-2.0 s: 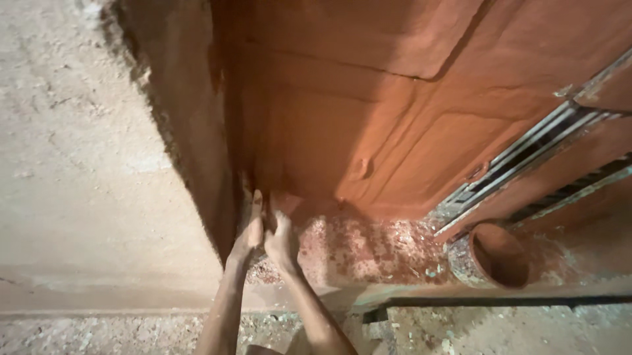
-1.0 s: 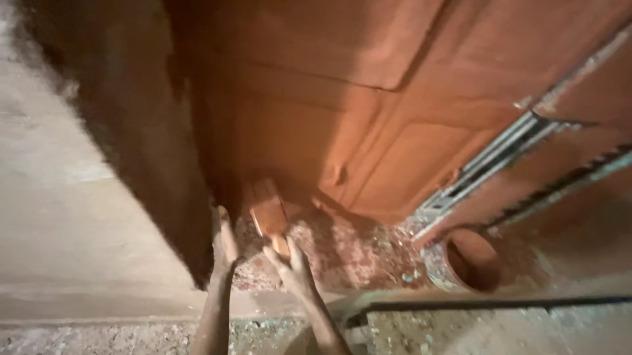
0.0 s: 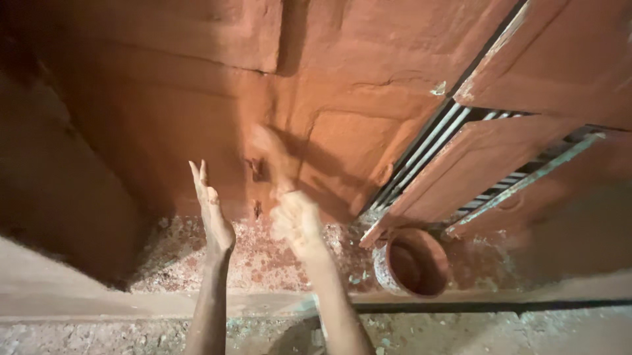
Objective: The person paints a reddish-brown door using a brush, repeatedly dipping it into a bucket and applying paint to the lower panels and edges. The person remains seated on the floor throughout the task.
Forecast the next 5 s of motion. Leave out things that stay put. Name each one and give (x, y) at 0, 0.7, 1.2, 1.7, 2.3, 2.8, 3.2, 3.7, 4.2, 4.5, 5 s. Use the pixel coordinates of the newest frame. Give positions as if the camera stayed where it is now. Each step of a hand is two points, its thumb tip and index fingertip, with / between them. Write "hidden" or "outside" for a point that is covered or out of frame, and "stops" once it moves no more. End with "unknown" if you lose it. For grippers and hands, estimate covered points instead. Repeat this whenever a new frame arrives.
wide flat paintbrush: (280, 170) (376, 169) (301, 195) (279, 204) (305, 225) (411, 278) (400, 275) (398, 255) (399, 253) (390, 262) (381, 263)
left hand: (208, 192)/(198, 162) (264, 204)/(253, 172) (259, 204)/(247, 179) (268, 207)/(259, 181) (286, 226)/(276, 204) (358, 271)/(342, 245) (402, 297)/(383, 268) (399, 300)/(379, 270) stops
right hand: (289, 196)/(282, 196) (361, 182)/(358, 192) (313, 215)/(307, 217) (292, 225)/(288, 231) (319, 237)/(317, 243) (404, 302)/(404, 294) (409, 286)/(412, 284) (404, 264)/(403, 266) (406, 261)/(406, 264) (392, 273)/(392, 276) (391, 265)/(393, 268)

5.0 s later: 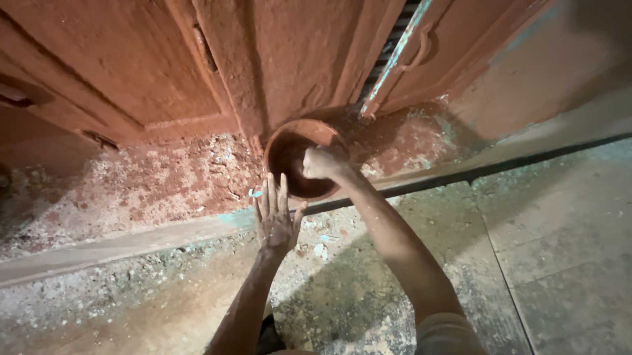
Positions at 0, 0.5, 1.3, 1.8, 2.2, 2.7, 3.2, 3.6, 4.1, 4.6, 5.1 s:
wide flat paintbrush: (300, 165) (301, 164) (347, 164) (357, 185) (376, 174) (367, 205) (319, 167) (320, 148) (311, 152) (329, 157) (322, 151)
right hand: (311, 165)/(316, 166) (310, 169)/(314, 170) (370, 186)/(366, 171) (378, 197)/(373, 192) (399, 197)/(395, 183) (402, 238)/(388, 215) (335, 170)/(336, 167) (332, 153)/(334, 157) (317, 157)/(324, 159) (329, 160)/(339, 161) (341, 157)/(339, 146)

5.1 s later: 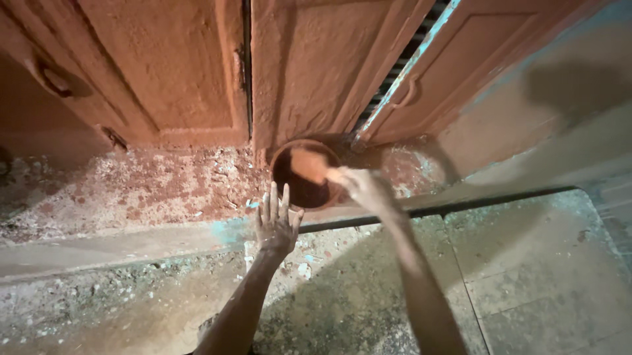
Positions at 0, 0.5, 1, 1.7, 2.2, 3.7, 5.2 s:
wide flat paintbrush: (321, 171) (369, 160) (404, 167) (408, 162) (392, 171) (293, 217) (110, 83)
left hand: (301, 213)/(285, 186) (304, 210)/(287, 184) (304, 210)/(287, 184) (305, 210)/(285, 184) (308, 214)/(284, 184) (182, 233)/(173, 215) (85, 112)/(68, 83)
right hand: (338, 177)/(335, 168) (381, 197)/(386, 176) (415, 212)/(421, 190) (413, 202)/(418, 189) (400, 202)/(409, 198) (297, 250)/(294, 251) (135, 106)/(126, 122)

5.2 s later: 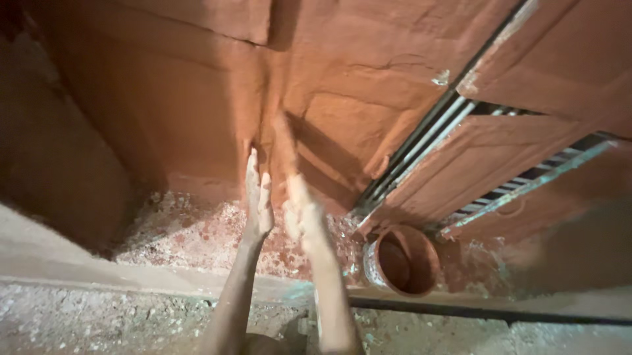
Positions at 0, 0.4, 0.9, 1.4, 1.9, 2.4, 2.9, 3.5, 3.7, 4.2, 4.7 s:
wide flat paintbrush: (290, 161) (372, 177) (315, 175) (295, 222) (325, 143) (314, 163) (294, 217) (294, 199) (289, 206) (294, 185) (308, 137)
left hand: (266, 179)/(254, 153) (266, 178)/(255, 152) (262, 180)/(254, 155) (281, 194)/(271, 172) (278, 194)/(265, 174) (302, 200)/(308, 176) (282, 206)/(289, 176) (261, 176)/(262, 155) (259, 177)/(259, 156) (258, 176)/(256, 155) (256, 175)/(256, 150)
right hand: (305, 182)/(288, 190) (365, 190)/(347, 190) (318, 190)/(307, 196) (291, 230)/(292, 225) (317, 179)/(313, 173) (300, 202)/(298, 202) (289, 217)/(288, 213) (293, 213)/(294, 207) (286, 214)/(291, 208) (293, 206)/(294, 196) (306, 161)/(302, 151)

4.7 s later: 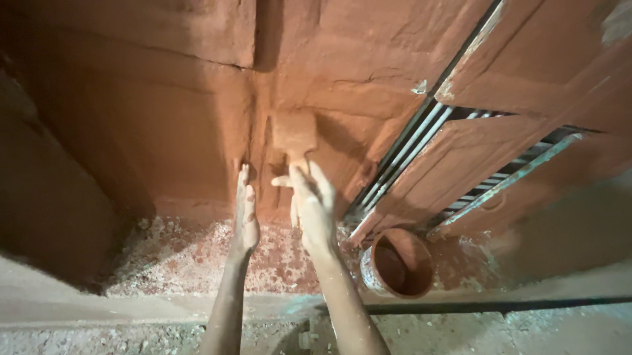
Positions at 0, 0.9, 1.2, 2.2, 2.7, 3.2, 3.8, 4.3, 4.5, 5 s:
wide flat paintbrush: (296, 151) (286, 175) (276, 191) (275, 128) (263, 180) (280, 167) (303, 150) (271, 205) (290, 153) (305, 196)
left hand: (247, 193)/(243, 167) (263, 196)/(253, 180) (259, 200)/(259, 192) (240, 184)/(250, 163) (223, 170)/(233, 146) (206, 173)/(209, 146) (261, 189)/(258, 164) (242, 194)/(242, 167) (239, 196)/(240, 169) (257, 199)/(257, 176)
right hand: (297, 175)/(290, 165) (287, 199)/(283, 196) (280, 208)/(282, 204) (278, 165)/(267, 148) (258, 201)/(256, 200) (252, 206)/(250, 209) (304, 185)/(300, 182) (275, 219)/(271, 222) (293, 191)/(289, 187) (292, 229)/(290, 218)

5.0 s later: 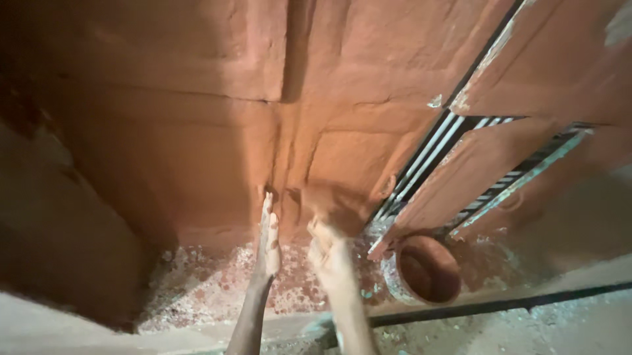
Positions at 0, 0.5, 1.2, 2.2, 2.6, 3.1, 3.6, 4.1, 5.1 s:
wide flat paintbrush: (320, 210) (315, 250) (312, 242) (321, 210) (311, 203) (347, 195) (404, 178) (369, 184) (361, 173)
left hand: (273, 219)/(269, 195) (296, 215)/(289, 192) (295, 219)/(288, 195) (296, 221)/(292, 201) (288, 211)/(282, 186) (273, 218)/(266, 192) (283, 205)/(272, 167) (281, 210)/(271, 183) (301, 219)/(289, 198)
right hand: (310, 245)/(307, 234) (318, 259)/(315, 256) (315, 256)/(313, 260) (321, 228)/(319, 228) (327, 233)/(330, 202) (339, 221)/(352, 193) (391, 204)/(399, 183) (365, 214)/(368, 190) (348, 222)/(358, 193)

